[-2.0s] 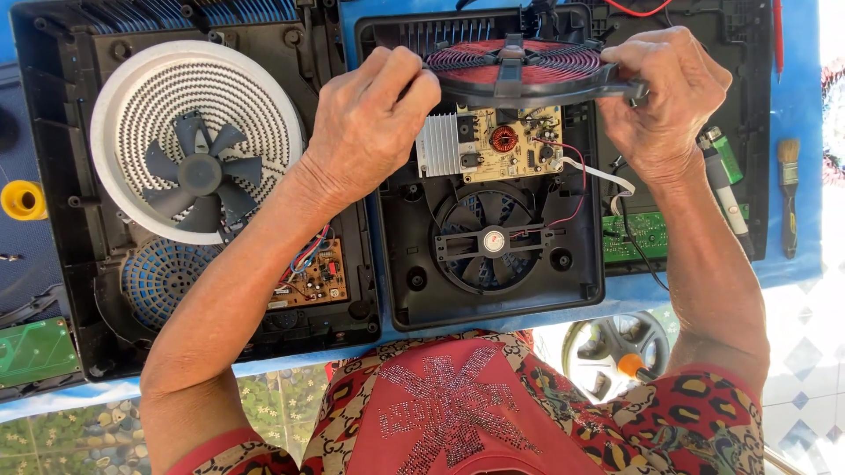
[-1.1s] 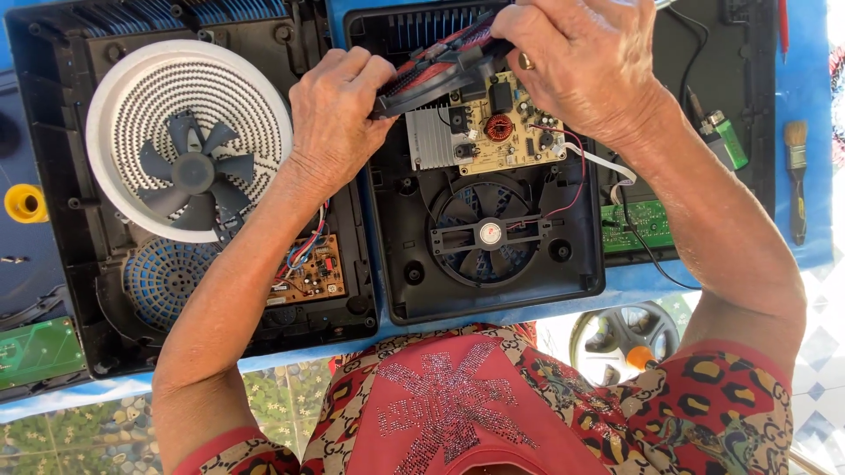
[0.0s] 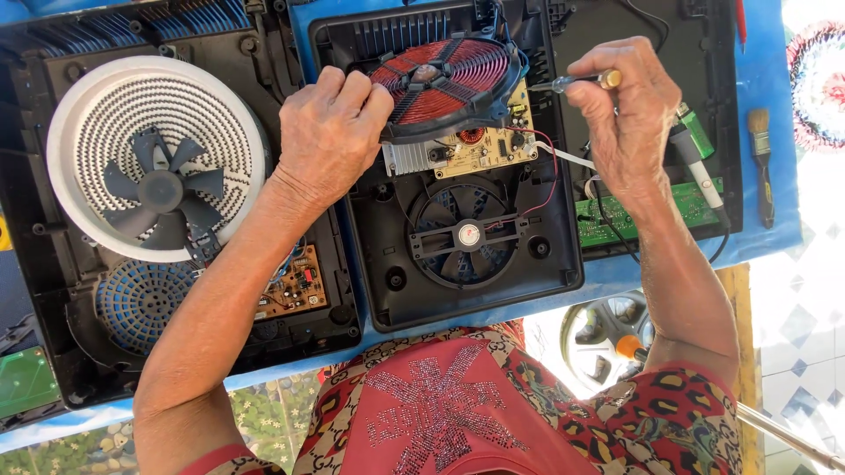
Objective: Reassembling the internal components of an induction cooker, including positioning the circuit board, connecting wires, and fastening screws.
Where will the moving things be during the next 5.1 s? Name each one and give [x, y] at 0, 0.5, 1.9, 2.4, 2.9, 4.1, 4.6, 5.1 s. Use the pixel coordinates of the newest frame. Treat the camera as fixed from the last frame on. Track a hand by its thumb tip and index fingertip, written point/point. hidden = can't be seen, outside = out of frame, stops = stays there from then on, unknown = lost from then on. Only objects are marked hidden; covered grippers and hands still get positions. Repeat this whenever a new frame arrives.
red copper induction coil in black frame: [442, 82] [434, 98] [393, 49] [403, 45] [379, 5] [373, 11] [367, 17] [417, 39]
clear-handled tester screwdriver: [573, 83] [557, 72] [524, 59] [495, 98] [489, 68] [426, 298] [539, 65] hidden
left hand: [353, 93]/[373, 99] [348, 104]/[369, 113] [376, 96]/[351, 106] [378, 84]/[354, 104] [365, 58]/[344, 65] [358, 44]/[332, 60] [356, 50]/[336, 58] [378, 59]/[358, 66]
right hand: [572, 87]/[577, 73] [550, 71]/[554, 68] [551, 62]/[545, 63] [505, 87]/[518, 93] [492, 59]/[497, 63] [414, 317]/[435, 280] [552, 54]/[563, 54] [540, 55]/[533, 56]

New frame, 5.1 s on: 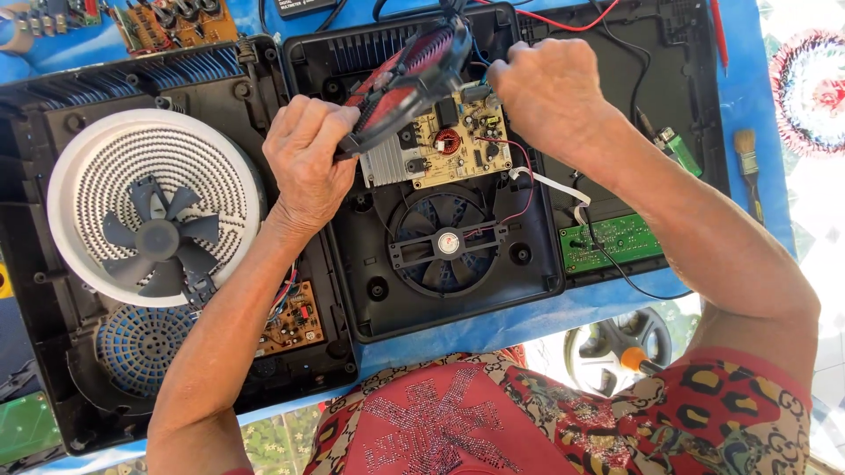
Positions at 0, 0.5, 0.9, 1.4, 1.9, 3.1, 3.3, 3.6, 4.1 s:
red copper induction coil in black frame: [407, 87] [374, 46] [360, 54] [352, 53] stops
left hand: [370, 110]/[350, 117] [353, 83]/[335, 98] [337, 87]/[333, 73] [405, 139]/[408, 124] [489, 227]/[481, 166] [481, 205]/[484, 157] [481, 203]/[484, 157] [479, 203]/[485, 156] [457, 195]/[485, 158]
right hand: [528, 91]/[521, 93] [529, 78]/[517, 99] [531, 77]/[518, 96] [524, 79]/[515, 97] [521, 82]/[516, 99] [558, 114]/[546, 111] [556, 121]/[541, 119] [545, 124]/[538, 124] [535, 131]/[535, 130]

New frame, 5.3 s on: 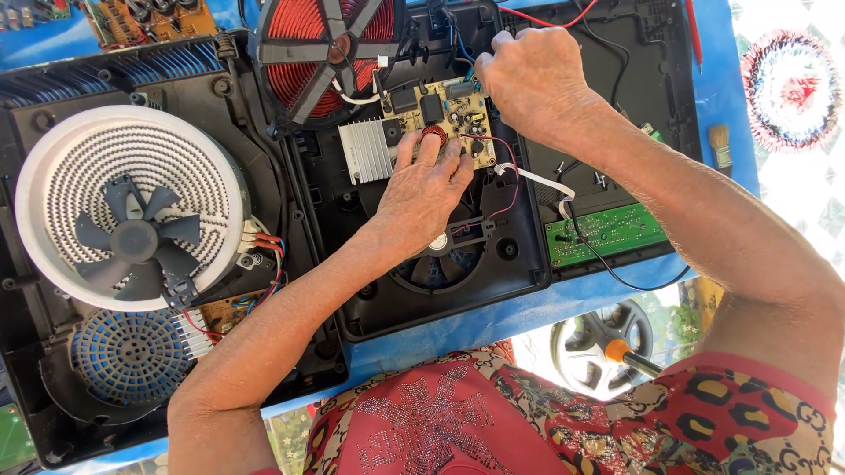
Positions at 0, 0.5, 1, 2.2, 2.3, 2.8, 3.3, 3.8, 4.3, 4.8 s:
clear-handled tester screwdriver: [475, 74] [480, 75] [465, 92] [557, 111] [550, 115] [542, 115] [518, 127] stops
left hand: [437, 193]/[467, 155] [438, 197]/[468, 155] [443, 198]/[466, 152] [468, 204]/[467, 150] [479, 207]/[467, 151] [483, 210]/[467, 152] [486, 212]/[466, 154] [492, 216]/[466, 152] [505, 229]/[476, 152] [504, 231]/[470, 157]
right hand: [521, 88]/[502, 78] [502, 65]/[497, 68] [494, 71]/[489, 82] [561, 98]/[564, 93] [551, 100]/[563, 84] [536, 100]/[557, 77] [556, 73]/[547, 71] [530, 70]/[525, 77] [541, 64]/[534, 60] [398, 128]/[392, 140]

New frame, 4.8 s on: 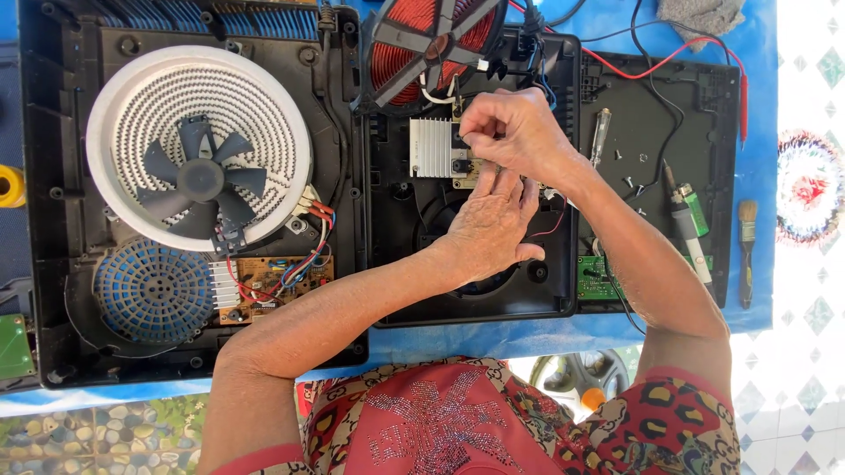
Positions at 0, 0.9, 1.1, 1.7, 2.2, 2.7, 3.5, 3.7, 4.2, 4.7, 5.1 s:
left hand: [544, 253]/[529, 177] [544, 253]/[533, 176] [544, 252]/[534, 177] [544, 253]/[531, 178] [545, 254]/[532, 178] [545, 253]/[534, 177] [547, 251]/[527, 185] [545, 252]/[525, 187] [545, 251]/[526, 189] [542, 255]/[530, 199] [543, 258]/[527, 198]
right hand: [477, 133]/[471, 143] [468, 126]/[462, 135] [467, 126]/[463, 133] [460, 120]/[469, 135] [602, 142]/[600, 141] [586, 146]/[586, 144] [591, 144]/[590, 136] [591, 144]/[590, 138] [570, 158]/[572, 155] [468, 172]/[471, 164] [465, 172]/[465, 168]

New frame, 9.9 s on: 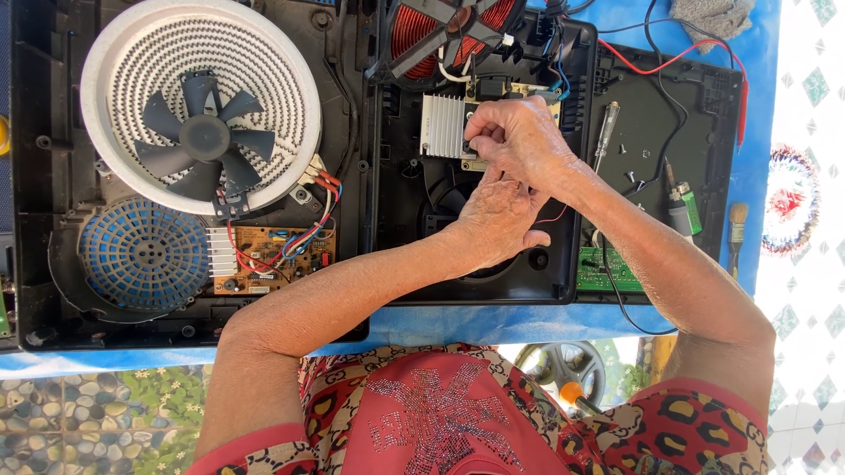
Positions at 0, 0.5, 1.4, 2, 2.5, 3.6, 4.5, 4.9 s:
clear-handled tester screwdriver: [605, 137] [605, 137] [605, 137] [605, 137] [605, 137] [601, 146] [654, 97] [540, 99]
right hand: [478, 143]/[469, 141] [479, 143]/[474, 140] [477, 143]/[481, 142] [469, 145]/[478, 145] [466, 140]/[470, 140] [602, 122]/[616, 138] [679, 95]/[702, 82] [541, 98]/[554, 82]

